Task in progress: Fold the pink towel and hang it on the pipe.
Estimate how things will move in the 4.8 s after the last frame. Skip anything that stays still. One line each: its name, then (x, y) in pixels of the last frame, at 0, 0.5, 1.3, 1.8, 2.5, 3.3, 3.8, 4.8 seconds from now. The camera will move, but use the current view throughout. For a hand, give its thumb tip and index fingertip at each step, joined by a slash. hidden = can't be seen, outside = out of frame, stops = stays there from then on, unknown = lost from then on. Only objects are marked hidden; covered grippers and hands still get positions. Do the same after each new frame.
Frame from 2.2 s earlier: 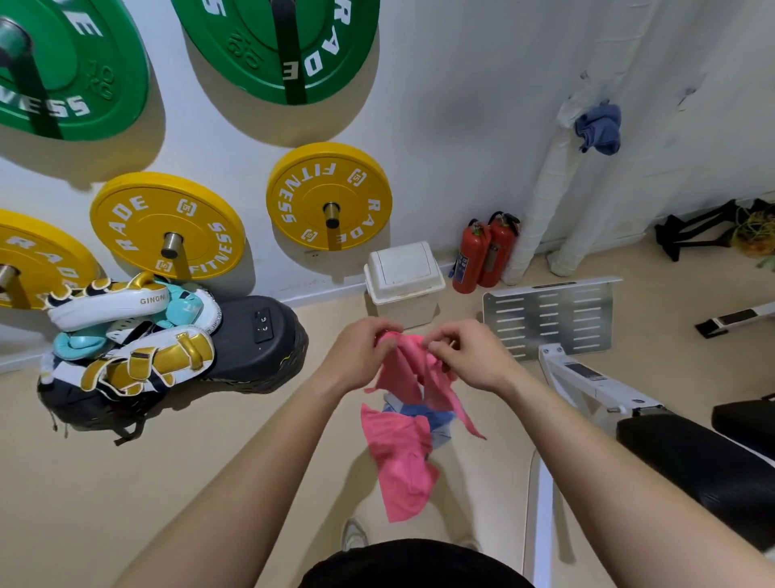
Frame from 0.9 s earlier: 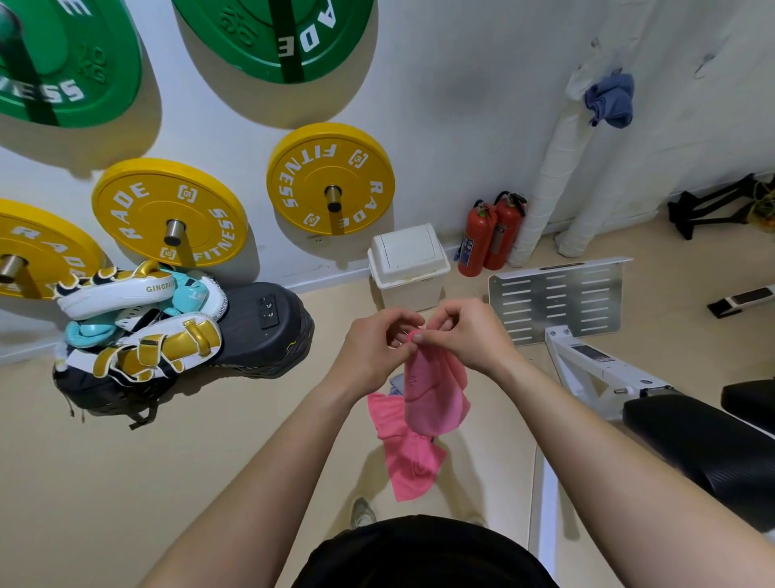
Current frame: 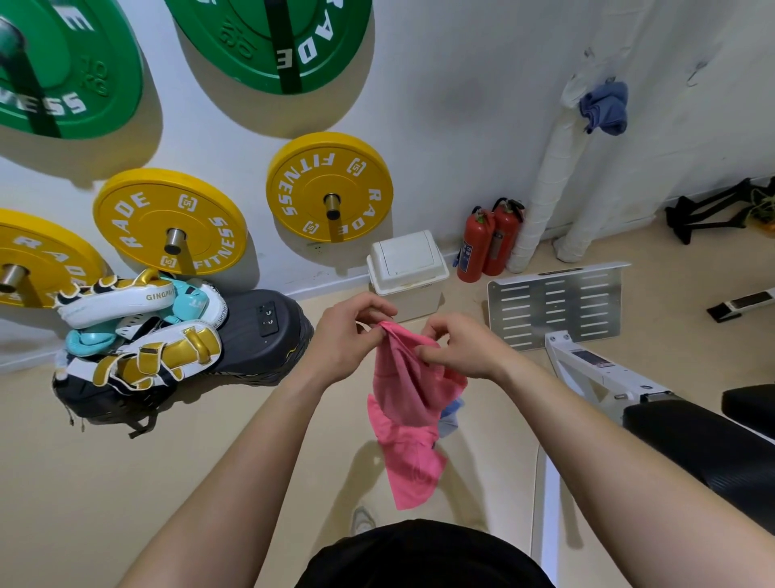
pink towel: (412, 378) (402, 357) (394, 354) (408, 350) (396, 326) (411, 353) (411, 391) (421, 371)
left hand: (381, 331)/(392, 316) (329, 315)/(342, 304) (308, 310)/(321, 306) (324, 312)/(318, 305) (307, 288)/(314, 290) (370, 327)/(366, 331) (411, 361)/(417, 352) (380, 363)/(382, 348)
right hand: (418, 353)/(428, 353) (460, 361)/(460, 352) (481, 349)/(473, 362) (483, 329)/(490, 324) (477, 296)/(478, 297) (451, 334)/(458, 339) (419, 365)/(414, 365) (427, 349)/(426, 345)

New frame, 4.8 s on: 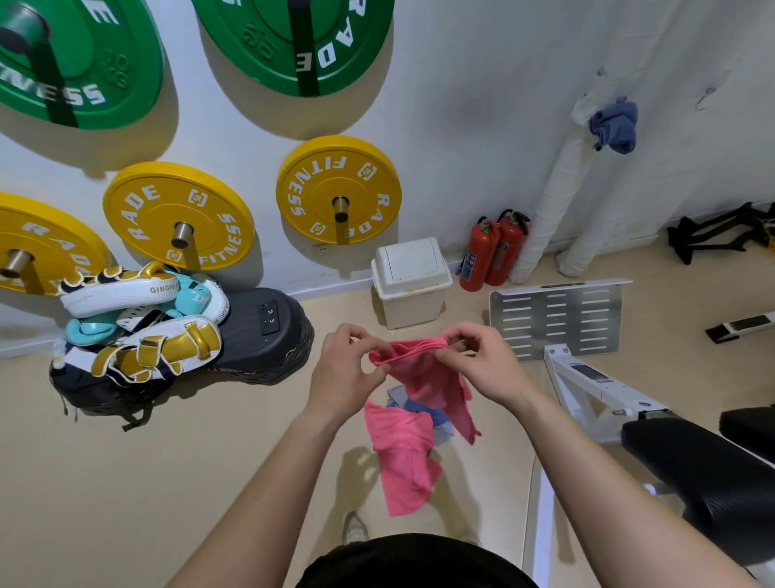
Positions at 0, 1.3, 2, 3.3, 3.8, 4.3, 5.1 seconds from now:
pink towel: (430, 376) (402, 375) (443, 301) (424, 376) (421, 371) (426, 371) (411, 350)
left hand: (388, 367)/(391, 351) (406, 322)/(409, 297) (391, 372)/(392, 368) (423, 355)/(412, 348) (425, 348)/(419, 341) (408, 360)/(430, 344) (396, 326)/(391, 314)
right hand: (437, 354)/(436, 351) (406, 338)/(406, 316) (462, 225)/(458, 226) (430, 355)/(436, 352) (426, 351)/(430, 348) (422, 355)/(438, 345) (441, 342)/(442, 316)

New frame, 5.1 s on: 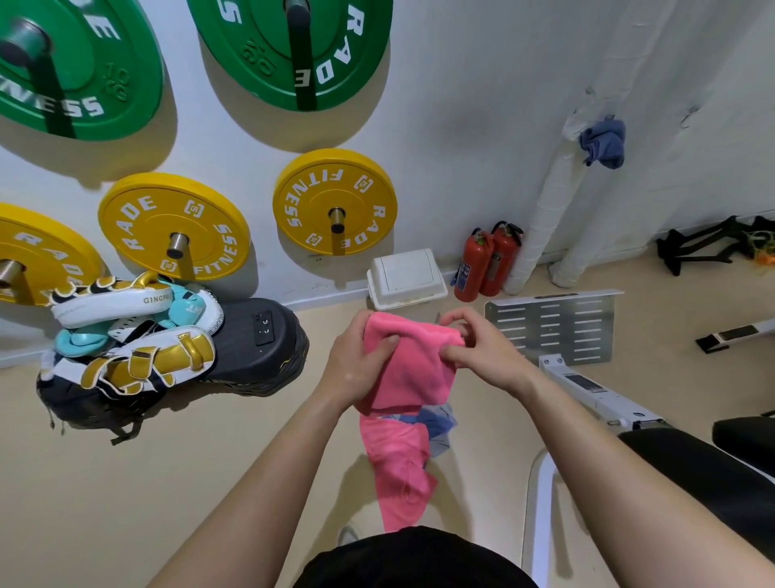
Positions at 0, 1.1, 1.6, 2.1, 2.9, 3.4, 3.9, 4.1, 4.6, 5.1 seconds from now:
pink towel: (409, 361) (398, 331) (433, 293) (569, 204) outside outside outside outside outside outside
left hand: (394, 337)/(389, 326) (367, 281)/(356, 292) (414, 256)/(400, 254) (554, 172)/(540, 171) outside outside outside outside outside outside
right hand: (439, 353)/(440, 327) (426, 303)/(430, 297) (464, 255)/(471, 266) (607, 171)/(601, 182) outside outside outside outside outside outside

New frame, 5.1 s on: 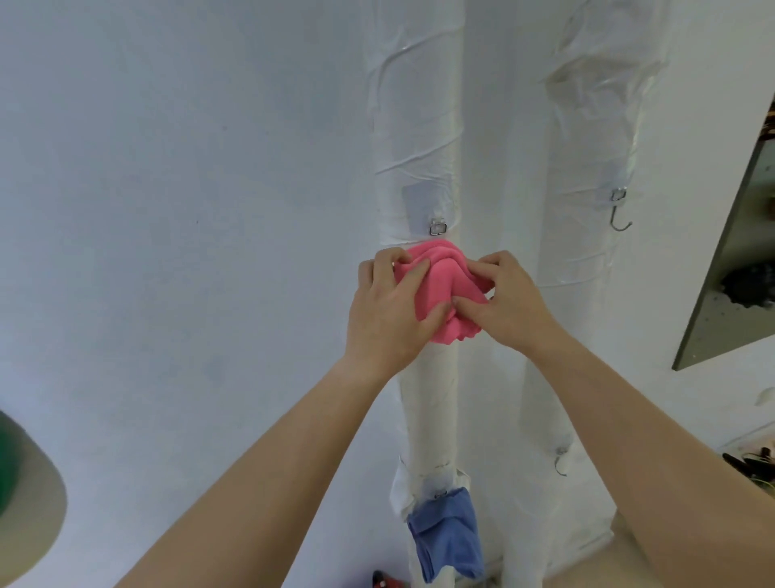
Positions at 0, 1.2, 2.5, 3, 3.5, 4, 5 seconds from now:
pink towel: (443, 286) (427, 293) hidden hidden hidden hidden hidden
left hand: (447, 299)/(429, 259) (392, 301)/(373, 249) unknown
right hand: (453, 302)/(452, 272) (445, 314)/(467, 285) unknown

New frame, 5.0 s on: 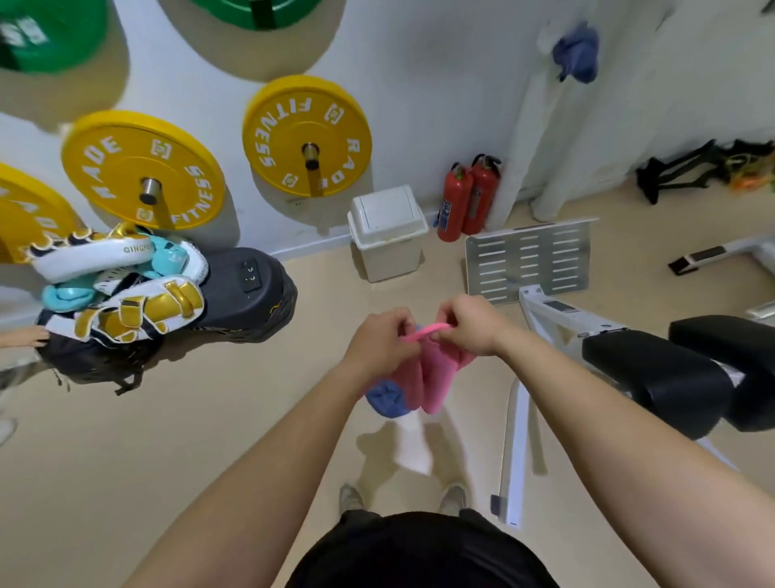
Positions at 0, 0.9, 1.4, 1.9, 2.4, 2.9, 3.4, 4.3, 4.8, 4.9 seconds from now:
pink towel: (430, 367) (425, 360) (416, 334) (415, 361) (409, 340) (412, 334) (445, 330) (455, 337) stops
left hand: (417, 345)/(407, 341) (385, 333)/(376, 348) (317, 334)/(322, 341) (403, 318)/(411, 311) (341, 294)/(347, 294) (352, 296)/(344, 281) (439, 285)/(436, 274) (449, 273)/(454, 266) (447, 281)/(455, 272) (439, 276)/(450, 268)
right hand: (433, 338)/(442, 336) (437, 305)/(440, 313) (476, 285)/(480, 296) (396, 314)/(399, 315) (438, 336)/(448, 333) (464, 303)/(482, 321) (472, 297)/(447, 287) (454, 277)/(460, 290) (447, 286)/(470, 296) (441, 281)/(463, 292)

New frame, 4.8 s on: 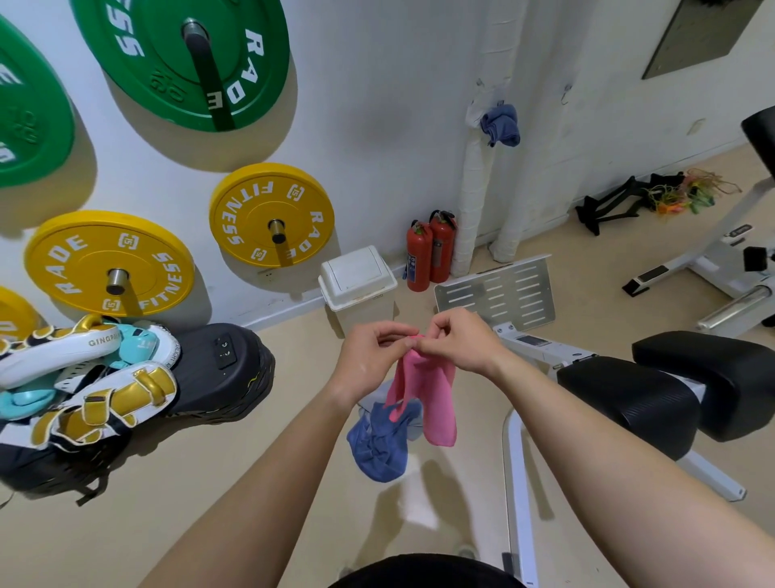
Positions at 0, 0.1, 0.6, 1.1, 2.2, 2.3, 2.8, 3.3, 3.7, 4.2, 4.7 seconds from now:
pink towel: (425, 390) (426, 388) (380, 390) (389, 410) (375, 395) (371, 396) (367, 404) (364, 381) (365, 370) (372, 342) (401, 429)
left hand: (412, 341)/(417, 331) (403, 336)/(412, 328) (375, 332)/(389, 333) (350, 347)/(361, 345) (294, 351)/(304, 346) (291, 355)/(302, 351) (279, 345)/(291, 341) (273, 337)/(283, 334) (269, 328)/(284, 324) (267, 321)/(276, 317) (382, 397)/(387, 393)
right hand: (411, 345)/(435, 352) (405, 342)/(428, 349) (392, 355)/(391, 334) (383, 369)/(372, 366) (464, 387)/(454, 385) (463, 389)/(456, 380) (442, 382)/(426, 395) (426, 393)/(445, 386) (435, 334)/(438, 329) (428, 286)/(436, 289) (391, 397)/(390, 406)

